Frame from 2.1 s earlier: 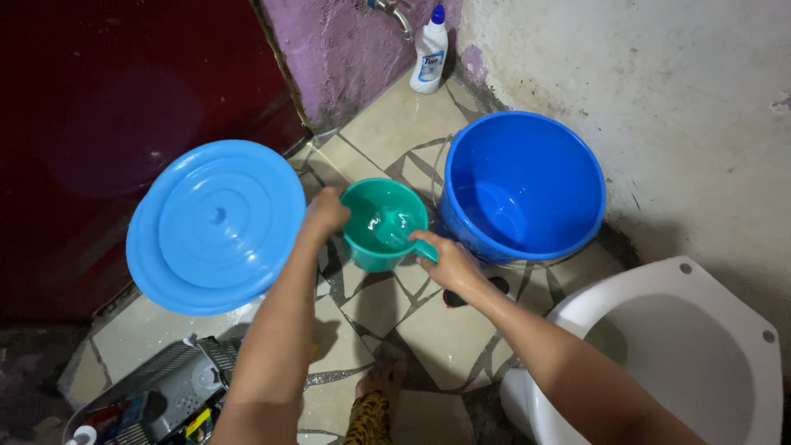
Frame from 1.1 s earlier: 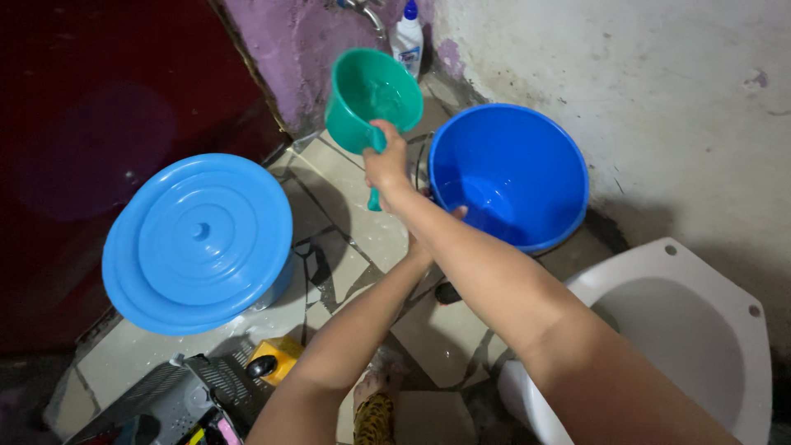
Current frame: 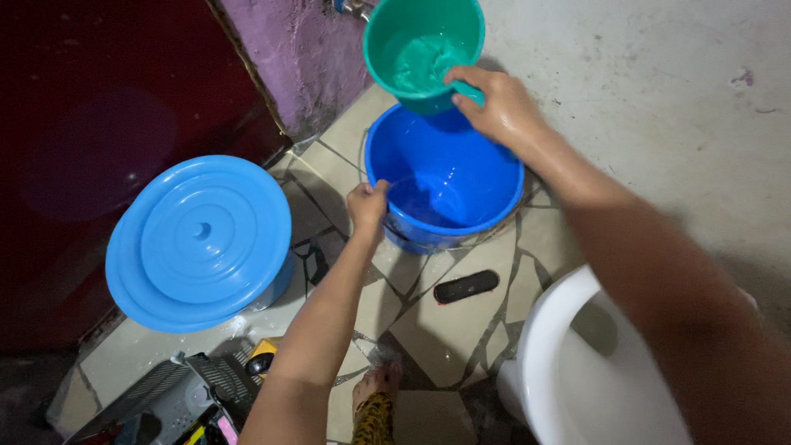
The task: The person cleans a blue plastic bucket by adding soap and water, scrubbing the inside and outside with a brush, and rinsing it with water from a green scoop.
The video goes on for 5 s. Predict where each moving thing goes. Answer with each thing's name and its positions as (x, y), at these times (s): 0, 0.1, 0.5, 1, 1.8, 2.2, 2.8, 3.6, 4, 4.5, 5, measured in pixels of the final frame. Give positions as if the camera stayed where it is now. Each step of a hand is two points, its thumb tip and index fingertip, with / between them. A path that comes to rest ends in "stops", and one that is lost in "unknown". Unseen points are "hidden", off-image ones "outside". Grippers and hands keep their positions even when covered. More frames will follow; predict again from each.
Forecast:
green plastic water scoop: (424, 46) (434, 60) (482, 55) (502, 81) (477, 98) (360, 132) (349, 226) (344, 265) stops
dark blue plastic bucket: (442, 176) (445, 172) (441, 155) (441, 155) (441, 155) (441, 155) (441, 155) (440, 152) (461, 167) (514, 120) (502, 111)
left hand: (383, 185)/(377, 198) (385, 173)/(373, 182) (417, 144)/(416, 151) (423, 128)/(428, 137) (407, 155)/(412, 144) (292, 186)/(283, 167) (316, 227)/(308, 206) (360, 201)/(340, 192) (415, 172)/(402, 137) (580, 216)/(616, 183) (562, 202)/(582, 160)
right hand: (452, 99)/(443, 77) (477, 113)/(462, 89) (530, 116)/(506, 87) (545, 141)/(524, 117) (509, 152)/(507, 125) (412, 178)/(416, 135) (378, 259)/(383, 253) (430, 209)/(456, 208) (504, 226)/(536, 205) (509, 203)/(500, 192) (509, 192)/(505, 182)

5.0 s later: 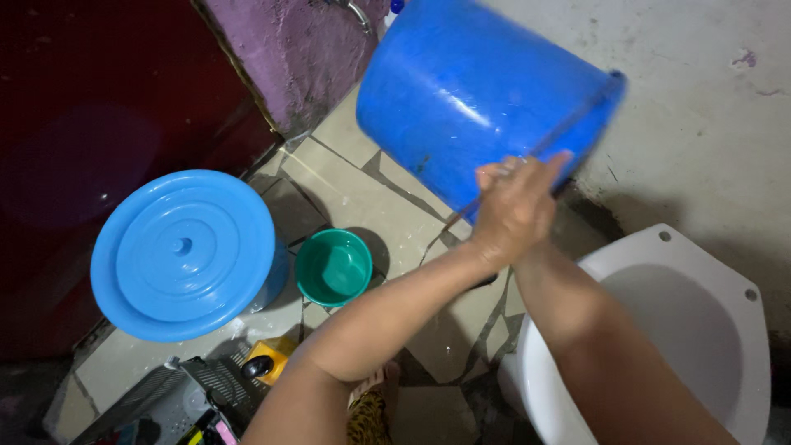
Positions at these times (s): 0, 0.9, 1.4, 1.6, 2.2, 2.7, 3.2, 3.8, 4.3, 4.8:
green plastic water scoop: (334, 267) (334, 267) (334, 267) (334, 267) (337, 257) (342, 248) (342, 207) (299, 201) stops
dark blue plastic bucket: (484, 105) (448, 145) (463, 138) stops
black scrub brush with red bristles: (477, 279) (477, 279) (477, 279) (477, 279) (477, 279) (477, 279) (477, 279) (477, 279) (468, 262) (504, 266)
left hand: (546, 198)/(563, 155) (366, 171)/(371, 167) (310, 221)/(309, 211) (291, 230)/(284, 221) (290, 251)/(283, 239) (295, 228)/(281, 220) (277, 218)/(272, 224) (321, 259)/(310, 234) (463, 194)/(458, 160) (544, 183)/(523, 177)
right hand: (500, 185)/(494, 175) (514, 160)/(517, 146) (377, 195)/(365, 170) (348, 260)/(340, 234) (364, 304)/(351, 283) (373, 277)/(365, 270) (376, 239)/(366, 227) (316, 242)/(306, 230) (460, 254)/(462, 253) (466, 243)/(456, 242)

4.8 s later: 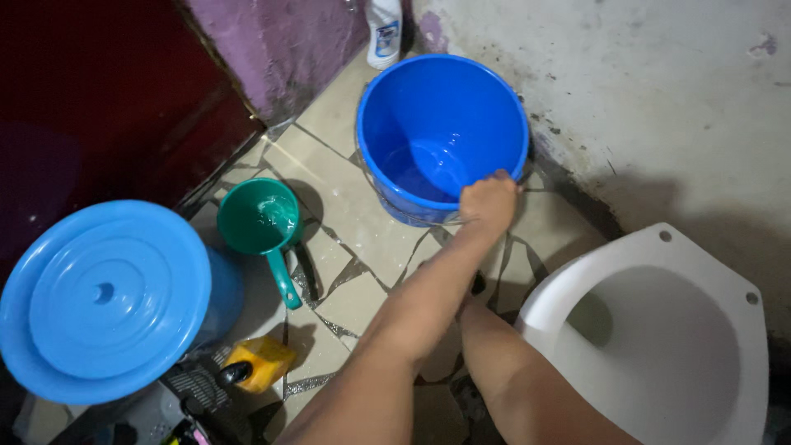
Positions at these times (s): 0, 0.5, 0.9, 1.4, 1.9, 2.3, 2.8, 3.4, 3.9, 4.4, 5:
dark blue plastic bucket: (441, 136) (408, 138) (397, 160) (404, 155) (406, 156) (410, 160) (405, 155) (415, 164) stops
black scrub brush with red bristles: (473, 283) (493, 211) (454, 155) (463, 136) (443, 133) (410, 151) (437, 114) (386, 154) (409, 106) (421, 131) (461, 153)
left hand: (520, 189)/(497, 181) (402, 139)/(389, 138) (388, 160)/(360, 142) (403, 177)/(382, 162) (406, 183)/(383, 165) (400, 181)/(375, 167) (403, 184)/(380, 166) (399, 184)/(375, 148) (398, 191)/(376, 166) (396, 190)/(373, 167) (414, 149)/(395, 141)
right hand: (441, 247)/(431, 245) (499, 189)/(504, 188) (449, 170)/(471, 142) (458, 147)/(473, 131) (449, 141)/(460, 136) (422, 161)/(432, 128) (436, 127)/(446, 99) (399, 169)/(399, 125) (407, 126)/(419, 93) (427, 145)/(439, 121) (464, 169)/(479, 144)

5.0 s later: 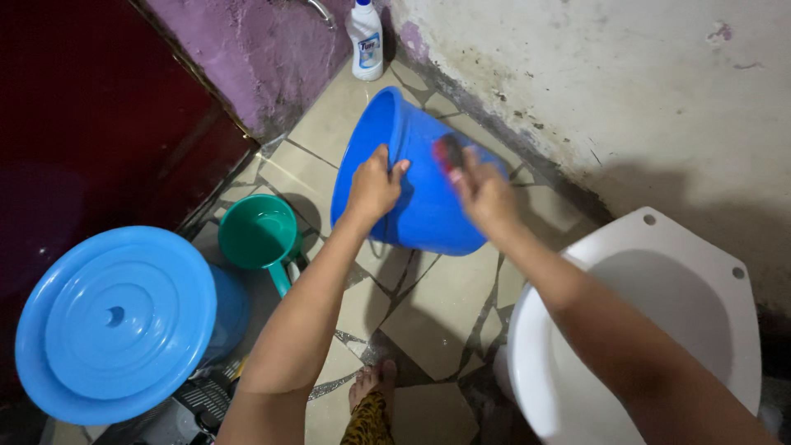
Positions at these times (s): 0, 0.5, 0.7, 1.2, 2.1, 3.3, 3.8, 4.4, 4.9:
dark blue plastic bucket: (414, 176) (412, 189) (407, 189) (417, 193) (416, 193) (411, 198) (403, 197) (407, 215) (423, 189)
black scrub brush with red bristles: (452, 162) (473, 165) (430, 173) (447, 149) (440, 121) (462, 163) (450, 159) (457, 177) (489, 173)
left hand: (407, 162)/(388, 155) (389, 143)/(381, 152) (402, 139)/(392, 150) (387, 135)/(385, 165) (385, 144)/(385, 168) (387, 167)/(368, 183) (364, 162)/(356, 177) (360, 197)/(353, 210) (373, 186)/(360, 197)
right hand: (458, 177)/(470, 151) (472, 163)/(486, 143) (434, 195)/(447, 161) (442, 162)/(458, 131) (436, 132)/(451, 101) (459, 165)/(474, 143) (449, 166)/(462, 150) (458, 184)/(468, 166) (478, 164)/(488, 177)

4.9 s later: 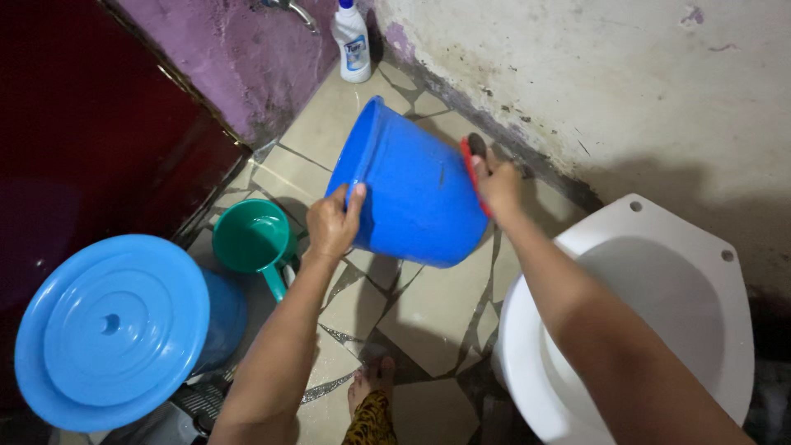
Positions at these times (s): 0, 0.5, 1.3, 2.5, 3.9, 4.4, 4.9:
dark blue plastic bucket: (410, 185) (405, 192) (401, 197) (393, 213) (386, 200) (386, 195) (390, 190)
black scrub brush with red bristles: (477, 167) (405, 176) (411, 152) (408, 142) (384, 180) (442, 160) (422, 184)
left hand: (361, 185)/(349, 197) (366, 161)/(357, 176) (374, 172)/(362, 191) (406, 212)/(359, 195) (402, 217)/(358, 199) (392, 216)/(345, 212) (397, 210)/(354, 211)
right hand: (465, 158)/(477, 172) (417, 191)/(427, 160) (421, 165)/(427, 130) (406, 162)/(411, 128) (404, 191)/(401, 154) (433, 164)/(443, 158) (434, 198)/(442, 178)

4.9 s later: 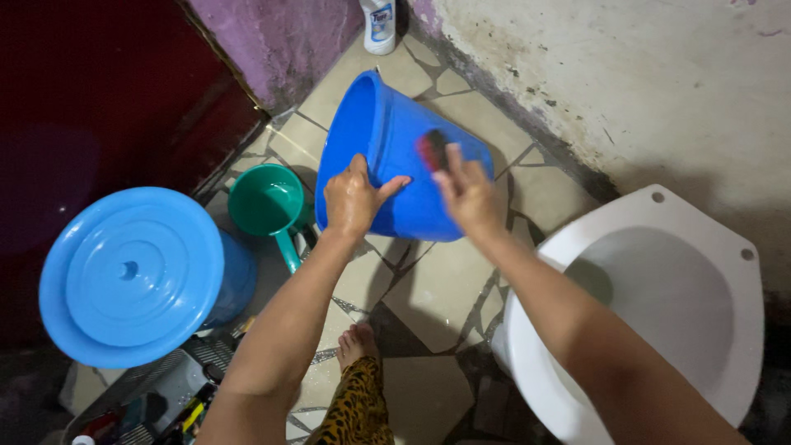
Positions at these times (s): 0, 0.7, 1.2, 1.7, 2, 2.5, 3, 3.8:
dark blue plastic bucket: (403, 161) (391, 153) (388, 152) (405, 162) (393, 159) (378, 150) (389, 151) (398, 162)
black scrub brush with red bristles: (436, 157) (414, 178) (440, 146) (470, 134) (450, 136) (438, 149) (416, 153) (430, 111)
left hand: (408, 182)/(364, 179) (393, 164)/(358, 170) (375, 133)/(355, 139) (359, 147)/(350, 166) (359, 150)/(348, 170) (365, 151)/(355, 168) (361, 150)/(349, 166) (399, 189)/(361, 164)
right hand: (447, 173)/(457, 153) (423, 194)/(437, 166) (442, 160)/(458, 142) (453, 135)/(467, 132) (449, 140)/(462, 129) (439, 163)/(454, 148) (423, 168)/(434, 137) (421, 122)/(433, 92)

